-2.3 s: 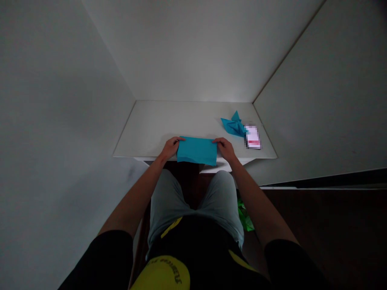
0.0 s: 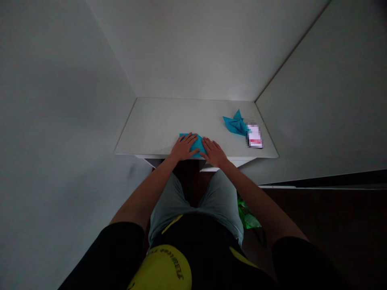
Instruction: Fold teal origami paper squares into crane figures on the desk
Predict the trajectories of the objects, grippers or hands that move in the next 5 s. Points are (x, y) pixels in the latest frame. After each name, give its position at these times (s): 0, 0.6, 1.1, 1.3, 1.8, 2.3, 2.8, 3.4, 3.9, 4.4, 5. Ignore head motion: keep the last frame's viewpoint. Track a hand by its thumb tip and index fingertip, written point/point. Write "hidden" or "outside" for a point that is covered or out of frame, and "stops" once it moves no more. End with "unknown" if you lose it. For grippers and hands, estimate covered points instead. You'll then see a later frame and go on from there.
left hand: (197, 149)/(198, 138) (194, 142)/(187, 132) (195, 138)/(193, 130) (200, 147)/(199, 138) (196, 149)/(198, 138) (190, 156)/(193, 144) (186, 148)/(190, 145) (187, 148)/(193, 138) (192, 160)/(194, 146) (179, 155)/(185, 152) (182, 145)/(180, 139)
right hand: (200, 152)/(201, 140) (198, 149)/(197, 137) (198, 149)/(197, 138) (199, 149)/(197, 138) (198, 150)/(197, 138) (202, 156)/(200, 144) (206, 151)/(203, 145) (208, 146)/(206, 134) (198, 159)/(198, 146) (209, 155)/(206, 153) (209, 146)/(213, 139)

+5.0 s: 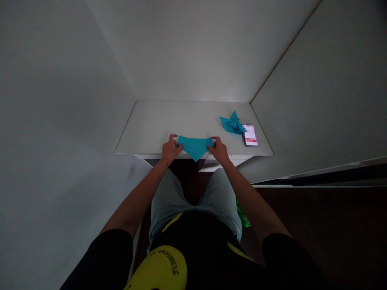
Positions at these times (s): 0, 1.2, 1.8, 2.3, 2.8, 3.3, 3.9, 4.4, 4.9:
left hand: (182, 145)/(179, 139) (181, 149)/(180, 141) (187, 156)/(190, 149) (186, 155)/(189, 150) (188, 144)/(187, 139) (204, 157)/(205, 146) (183, 147)/(178, 145) (185, 155)/(188, 152) (186, 153)/(186, 153)
right hand: (208, 146)/(211, 139) (208, 145)/(205, 137) (198, 161)/(195, 147) (204, 162)/(200, 149) (204, 144)/(205, 144) (208, 148)/(206, 144) (206, 155)/(205, 146) (205, 154)/(205, 147) (205, 151)/(207, 144)

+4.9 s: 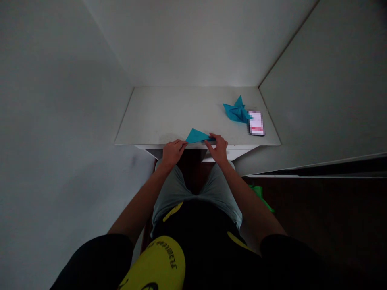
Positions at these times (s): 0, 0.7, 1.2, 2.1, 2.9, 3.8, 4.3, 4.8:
teal origami paper sheet: (197, 137) (198, 137) (204, 136) (196, 137) (200, 134) (200, 140) (199, 140) (202, 144)
left hand: (186, 144)/(187, 143) (186, 144)/(187, 144) (191, 148)/(192, 148) (186, 136)/(189, 122) (194, 137)/(197, 132) (194, 144)/(194, 139) (190, 140)/(198, 132) (192, 145)/(196, 140)
right hand: (206, 141)/(209, 134) (207, 137)/(213, 129) (209, 136)/(222, 124) (201, 135)/(197, 126) (210, 137)/(205, 133) (208, 136)/(207, 134) (208, 138)/(203, 133) (208, 147)/(204, 139)

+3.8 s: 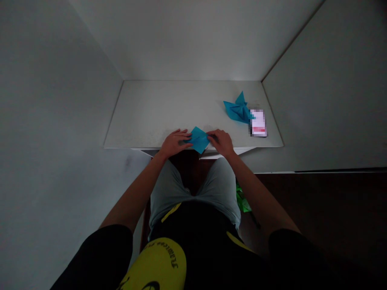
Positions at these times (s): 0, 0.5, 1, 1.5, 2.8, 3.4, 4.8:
teal origami paper sheet: (198, 140) (198, 141) (200, 145) (203, 130) (199, 135) (201, 136) (199, 138)
left hand: (192, 145)/(192, 140) (188, 141)/(196, 132) (190, 147)/(194, 141) (197, 133)/(194, 133) (198, 133)/(201, 132) (202, 144)/(202, 138) (204, 152)/(203, 128)
right hand: (207, 137)/(206, 134) (208, 138)/(201, 132) (207, 148)/(203, 140) (213, 133)/(215, 134) (206, 141)/(204, 139) (205, 142)/(202, 132) (205, 142)/(203, 136)

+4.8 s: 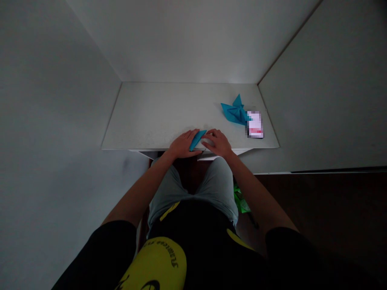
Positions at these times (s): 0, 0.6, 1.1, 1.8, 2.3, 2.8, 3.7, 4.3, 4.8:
teal origami paper sheet: (197, 139) (195, 139) (199, 133) (199, 131) (199, 132) (198, 123) (194, 130) (197, 132) (197, 127)
left hand: (202, 153)/(201, 130) (198, 148)/(197, 126) (196, 136)/(191, 134) (194, 137)/(196, 130) (194, 130)/(195, 132) (184, 122)/(182, 127) (196, 145)/(197, 134) (184, 135)/(183, 127) (183, 135)/(185, 133)
right hand: (202, 143)/(201, 137) (197, 142)/(196, 139) (200, 138)/(205, 136) (201, 138)/(200, 131) (204, 131)/(204, 136) (210, 126)/(212, 132) (200, 137)/(197, 128) (208, 136)/(210, 124) (206, 135)/(205, 121)

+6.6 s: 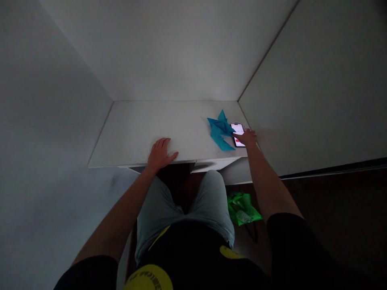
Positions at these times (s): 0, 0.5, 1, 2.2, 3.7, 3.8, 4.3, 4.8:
teal origami paper sheet: (221, 142) (221, 142) (221, 142) (216, 133) (184, 145) (182, 145) (180, 145) (179, 148)
left hand: (176, 152)/(171, 139) (175, 153)/(171, 140) (175, 153)/(171, 139) (174, 152)/(171, 140) (171, 146)/(171, 141) stops
right hand: (228, 133)/(244, 131) (229, 133)/(244, 130) (228, 134)/(243, 130) (222, 145)/(220, 143) (192, 141)/(192, 141) (190, 142)/(191, 143) (187, 143)/(188, 144) (186, 146)/(187, 147)

